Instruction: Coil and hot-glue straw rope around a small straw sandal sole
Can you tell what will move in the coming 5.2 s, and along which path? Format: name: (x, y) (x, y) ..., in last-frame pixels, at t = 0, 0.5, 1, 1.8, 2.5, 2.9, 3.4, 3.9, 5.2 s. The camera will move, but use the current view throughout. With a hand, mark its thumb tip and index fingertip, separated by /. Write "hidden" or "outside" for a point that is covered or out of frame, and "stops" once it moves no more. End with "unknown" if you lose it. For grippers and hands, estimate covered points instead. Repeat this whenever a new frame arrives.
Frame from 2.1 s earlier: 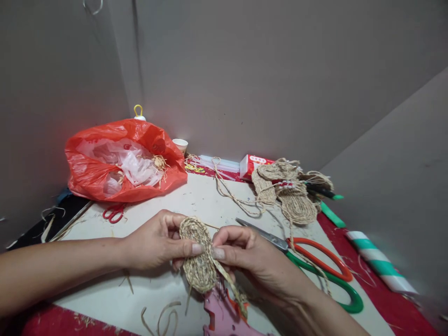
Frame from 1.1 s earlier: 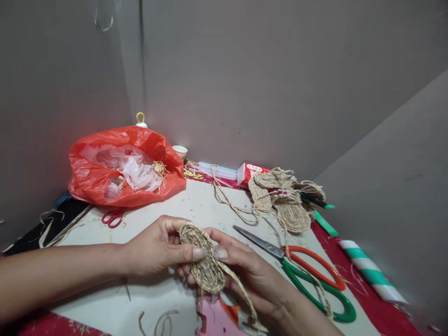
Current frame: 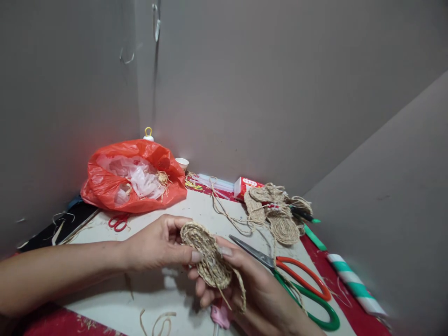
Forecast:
coiled straw sole with trailing rope: (206, 256) (200, 245) (209, 247) (208, 243) (200, 249) (197, 250) (189, 240) (190, 238) (195, 253)
small straw sandal with red and white trim: (281, 224) (281, 224) (281, 224) (281, 224) (281, 224) (281, 224) (281, 224) (281, 224) (291, 210)
left hand: (206, 259)/(205, 255) (206, 248)/(199, 232) (205, 266)/(206, 223) (203, 261)/(207, 216) (204, 245)/(200, 246) (203, 246)/(200, 242) (194, 238)/(190, 230) (187, 259)/(202, 233) (197, 257)/(206, 242)
right hand: (216, 247)/(199, 252) (208, 252)/(214, 253) (213, 263)/(221, 255) (209, 262)/(218, 252) (213, 269)/(216, 239) (202, 270)/(209, 234) (188, 254)/(197, 223) (189, 256)/(192, 227) (307, 233)/(313, 226)

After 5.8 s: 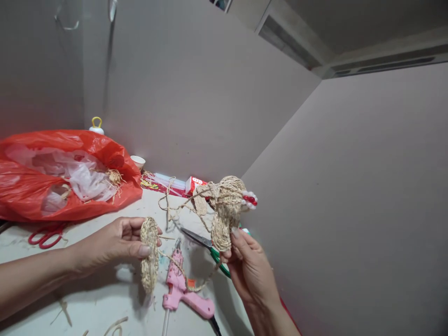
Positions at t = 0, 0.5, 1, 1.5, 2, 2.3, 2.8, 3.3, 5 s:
coiled straw sole with trailing rope: (149, 254) (149, 256) (151, 254) (143, 270) (143, 273) (145, 265) (152, 257) (155, 257) (140, 234)
small straw sandal with red and white trim: (228, 209) (228, 213) (219, 202) stops
left hand: (153, 253)/(161, 245) (154, 253)/(162, 246) (150, 252)/(160, 244) (140, 264)/(158, 244) (141, 270)/(157, 247) (150, 257)/(161, 248) (162, 260)/(159, 274) (164, 263)/(162, 275) (149, 226)/(148, 229)
right hand: (231, 231)/(227, 241) (227, 234)/(223, 239) (217, 217)/(218, 224) (179, 233)/(173, 235) (158, 251)/(159, 238) (156, 251)/(157, 247) (159, 245)/(157, 259) (158, 259)/(158, 231) unknown

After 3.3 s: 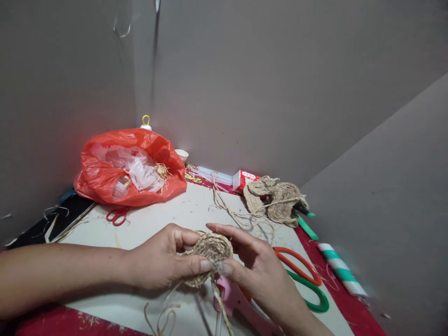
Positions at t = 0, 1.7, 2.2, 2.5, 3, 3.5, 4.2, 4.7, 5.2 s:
coiled straw sole with trailing rope: (208, 257) (189, 227) (189, 227) (185, 220) (187, 236) (193, 267) (205, 240) (220, 233) (235, 232)
left hand: (220, 267)/(217, 279) (198, 221)/(196, 224) (199, 222)/(198, 227) (193, 216)/(196, 218) (195, 230)/(206, 242) (200, 262)/(214, 286) (212, 274)/(213, 282) (210, 292)/(212, 275) (211, 266)/(200, 274)

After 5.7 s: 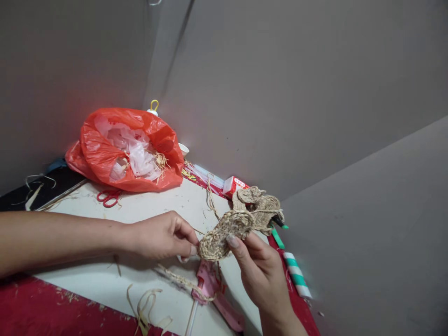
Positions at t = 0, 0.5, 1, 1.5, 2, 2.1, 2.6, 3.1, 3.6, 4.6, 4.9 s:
coiled straw sole with trailing rope: (225, 235) (219, 247) (206, 264) (198, 273) (214, 222) (214, 213) (228, 228) (239, 230) (233, 245) (197, 238) (192, 237)
left hand: (197, 257)/(195, 261) (198, 247)/(197, 251) (210, 229)/(195, 259) (210, 256)/(197, 278) (195, 197)/(212, 223) (194, 194)/(214, 219) (204, 213)/(214, 242) (207, 221)/(201, 237) (207, 256)/(198, 255) (204, 239)/(205, 215) (193, 242)/(206, 211)
right hand: (230, 239)/(229, 254) (225, 248)/(225, 262) (213, 271)/(216, 289) (209, 279)/(205, 291) (278, 227)/(246, 215) (253, 226)/(231, 212) (232, 234)/(211, 236) (242, 234)/(229, 243) (237, 247)/(230, 258) (238, 223)/(223, 232) (226, 233)/(224, 203)

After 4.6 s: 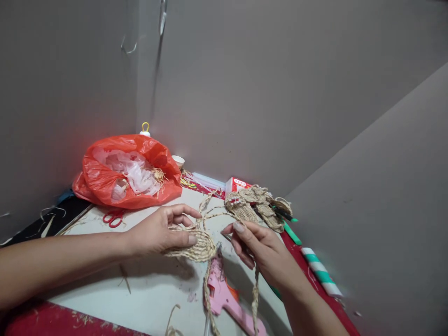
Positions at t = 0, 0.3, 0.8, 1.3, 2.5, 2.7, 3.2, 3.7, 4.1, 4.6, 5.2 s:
coiled straw sole with trailing rope: (194, 244) (191, 244) (189, 263) (197, 231) (199, 247) (201, 249) (202, 256) (202, 265) (202, 254) (214, 245) (213, 238)
left hand: (199, 243)/(200, 221) (192, 249)/(202, 217) (193, 266)/(210, 218) (202, 234)/(200, 224) (198, 261)/(202, 237) (199, 263)/(202, 235) (191, 270)/(205, 235) (190, 283)/(206, 253) (194, 279)/(204, 241) (203, 268)/(203, 214) (202, 244)/(197, 241)
right hand: (232, 224)/(222, 236) (222, 236)/(220, 207) (201, 265)/(199, 243) (208, 250)/(207, 233) (205, 260)/(209, 252) (205, 265)/(209, 253) (208, 273)/(210, 248) (207, 282)/(212, 255) (207, 283)/(215, 245) (219, 248)/(220, 246) (216, 246)/(220, 264)

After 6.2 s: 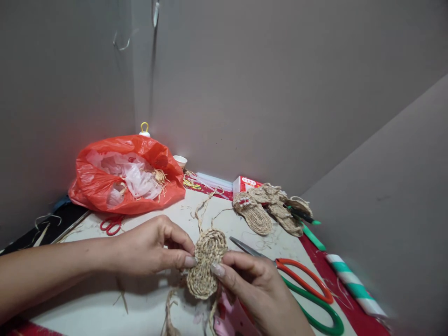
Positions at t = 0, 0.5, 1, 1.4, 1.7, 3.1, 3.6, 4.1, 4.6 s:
coiled straw sole with trailing rope: (206, 263) (210, 262) (209, 263) (203, 272) (203, 273) (203, 246) (209, 245) (212, 249) (204, 253)
left hand: (197, 266)/(194, 275) (199, 265)/(196, 272) (198, 274)/(194, 276) (207, 278)/(194, 288) (207, 278)/(190, 289) (205, 253)/(198, 258) (201, 254)/(193, 246) (201, 269)/(197, 262) (200, 267)/(205, 259)
right hand: (212, 264)/(216, 289) (210, 269)/(226, 294) (213, 271)/(217, 285) (206, 277)/(216, 301) (205, 276)/(213, 300) (215, 253)/(202, 246) (221, 258)/(211, 242) (210, 268)/(210, 248) (208, 272)/(210, 237)

